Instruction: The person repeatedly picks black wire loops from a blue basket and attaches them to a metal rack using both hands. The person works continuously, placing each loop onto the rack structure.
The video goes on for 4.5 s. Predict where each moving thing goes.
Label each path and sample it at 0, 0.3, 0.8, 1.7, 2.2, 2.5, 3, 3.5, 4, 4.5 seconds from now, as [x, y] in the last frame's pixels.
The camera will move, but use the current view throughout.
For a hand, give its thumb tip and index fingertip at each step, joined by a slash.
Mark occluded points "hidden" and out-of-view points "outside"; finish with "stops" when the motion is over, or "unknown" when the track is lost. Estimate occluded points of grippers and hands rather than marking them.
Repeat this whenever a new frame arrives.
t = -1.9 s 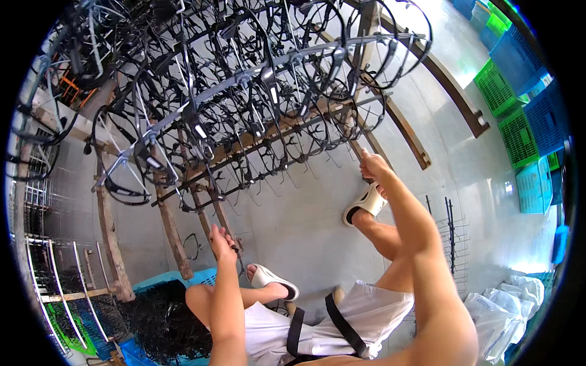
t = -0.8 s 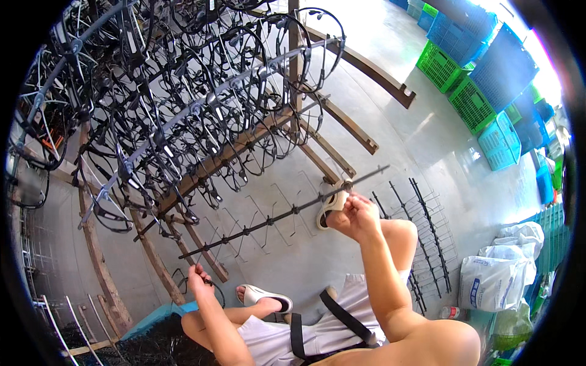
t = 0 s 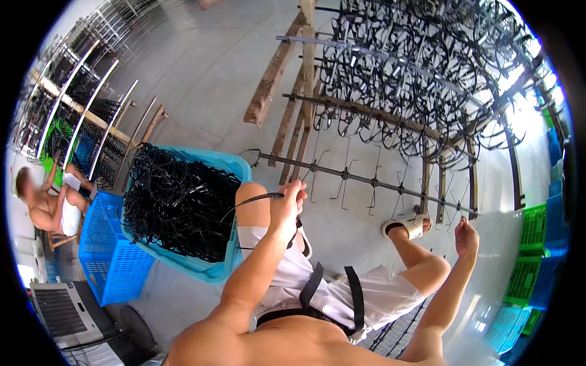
black eyeglass frame: [270, 199] [267, 205] [305, 219] [308, 155] stops
left hand: [299, 182]/[303, 188] [291, 186]/[301, 187] [282, 245]/[300, 203] [300, 200]/[295, 193] [299, 195]/[297, 191] [300, 195]/[298, 191] [300, 195]/[297, 193] [301, 199]/[299, 196] [300, 191]/[298, 188] [302, 183]/[307, 182]
right hand: [467, 221]/[464, 217] [479, 225]/[484, 225] [333, 222]/[313, 227] [305, 142]/[303, 144] [302, 139]/[299, 142] [306, 137]/[302, 139] [306, 140]/[302, 143] [303, 146]/[304, 146] [304, 144]/[302, 146] [307, 139]/[303, 144]

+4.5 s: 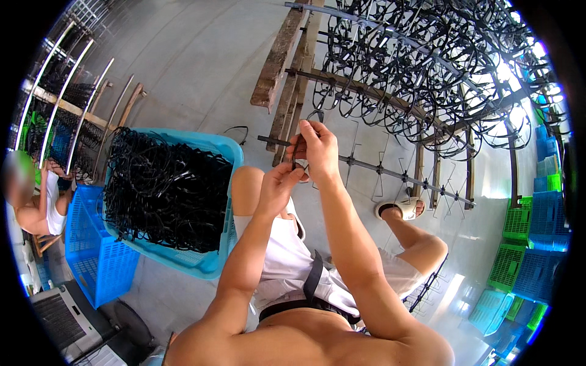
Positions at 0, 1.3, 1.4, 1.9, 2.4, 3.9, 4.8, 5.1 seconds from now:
black eyeglass frame: [302, 142] [309, 152] stops
black eyeglass frame: hidden [198, 223] [199, 217] [300, 249] [336, 149] [347, 151] [341, 156] [342, 158]
left hand: [298, 169]/[303, 168] [191, 221]/[187, 220] [178, 223]/[181, 223] [227, 218]/[226, 213] [210, 192]/[209, 192] [333, 197]/[329, 192] [335, 189]/[331, 190] [329, 194]/[329, 190]
right hand: [305, 121]/[299, 126] [249, 231]/[249, 222] [230, 223]/[230, 229] [347, 222]/[327, 226] [344, 130]/[334, 129] [351, 139]/[345, 135] [347, 143]/[338, 142] [347, 140]/[339, 140]

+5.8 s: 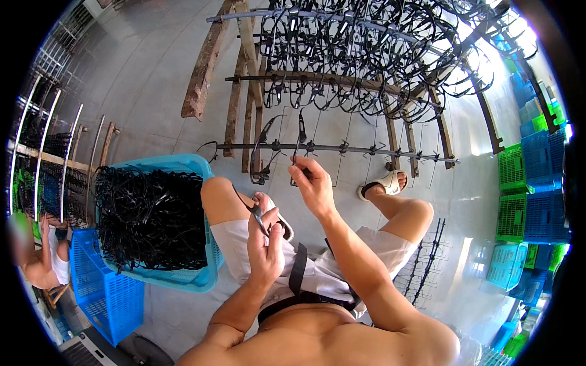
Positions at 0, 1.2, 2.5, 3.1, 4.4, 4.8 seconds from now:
black eyeglass frame: [257, 214] [334, 196] [338, 143] [342, 142] [334, 171] [334, 171]
bunch of black eyeglass frames: hidden hidden hidden hidden [159, 224] [176, 231]
left hand: [276, 228]/[279, 213] [297, 194]/[303, 196] [335, 178]/[330, 172] [351, 178]/[347, 172] [170, 238]/[162, 237] [186, 240]/[165, 236]
right hand: [292, 170]/[296, 163] [369, 240]/[332, 192] [335, 138]/[334, 139] [348, 131]/[347, 135] [163, 220]/[169, 209] [178, 204]/[174, 210]

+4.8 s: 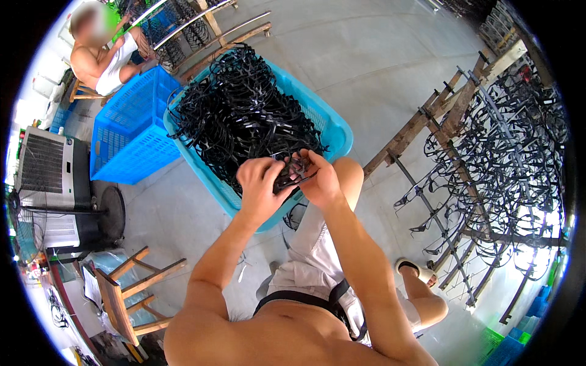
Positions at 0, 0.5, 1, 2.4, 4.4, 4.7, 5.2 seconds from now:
bunch of black eyeglass frames: [289, 168] [288, 165] [281, 160] [398, 300] [415, 254] [416, 263] [416, 295]
left hand: [290, 184]/[282, 165] [253, 171]/[276, 146] [252, 162]/[268, 166] [385, 315]/[417, 290] [436, 264]/[433, 263] [432, 267]/[431, 265] [422, 314]/[428, 300]
right hand: [312, 150]/[303, 150] [317, 157]/[304, 155] [323, 165]/[321, 166] [465, 241]/[459, 240] [461, 245]/[455, 245] [460, 254]/[459, 250] [422, 318]/[421, 317]

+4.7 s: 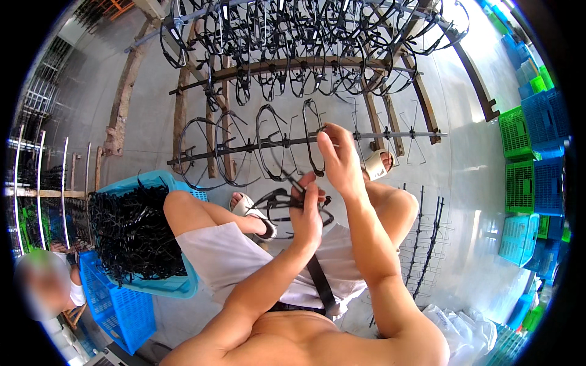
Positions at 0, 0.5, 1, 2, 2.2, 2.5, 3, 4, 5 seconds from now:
black eyeglass frame: hidden [328, 240] [319, 258] [341, 122] [354, 132] [354, 125] [350, 126] [357, 134] [357, 134]
bunch of black eyeglass frames: [288, 201] [299, 241] [289, 250] [319, 210] [319, 204] [315, 197] [320, 196] [321, 204] [325, 219]
left hand: [310, 184]/[315, 179] [338, 246]/[324, 229] [325, 234]/[325, 206] [356, 198]/[340, 177] [355, 182]/[339, 165] [351, 178]/[342, 165] [359, 176]/[355, 173] [347, 190]/[349, 173] [347, 229]/[348, 226]
right hand: [323, 138]/[325, 132] [345, 250]/[344, 247] [355, 265]/[330, 259] [363, 107]/[353, 113] [370, 115]/[361, 124] [365, 106]/[357, 115] [349, 120]/[348, 126] [366, 146]/[365, 143] [365, 242]/[359, 225]

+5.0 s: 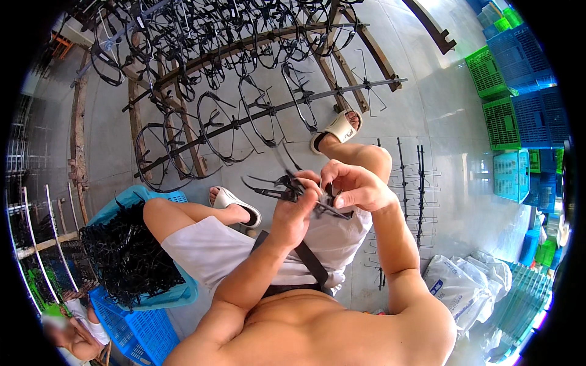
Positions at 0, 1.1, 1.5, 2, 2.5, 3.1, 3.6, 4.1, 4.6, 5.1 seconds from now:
black eyeglass frame: [325, 203] [329, 82] [334, 82] [335, 88] [341, 86] stops
black eyeglass frame: hidden hidden hidden hidden hidden [379, 156] [357, 83] [362, 81] [361, 81] [372, 83]
bunch of black eyeglass frames: [286, 189] [307, 160] [301, 149] [305, 147] [324, 169] [331, 185] [333, 139] [334, 132] [335, 128] [358, 176]
left hand: [311, 195]/[313, 192] [350, 139]/[343, 133] [347, 131]/[345, 130] [346, 124]/[348, 127] [322, 149]/[341, 130] [325, 168]/[348, 141] [379, 129]/[372, 115] [374, 119]/[365, 112] [374, 114]/[371, 117] [391, 193]/[395, 191]
right hand: [334, 205]/[325, 188] [333, 82]/[333, 78] [339, 84]/[340, 78] [343, 90]/[342, 83] [361, 144]/[348, 135] [411, 194]/[404, 173] [358, 68]/[353, 68] [369, 76]/[366, 74] [370, 78]/[365, 73] [381, 103]/[380, 98]

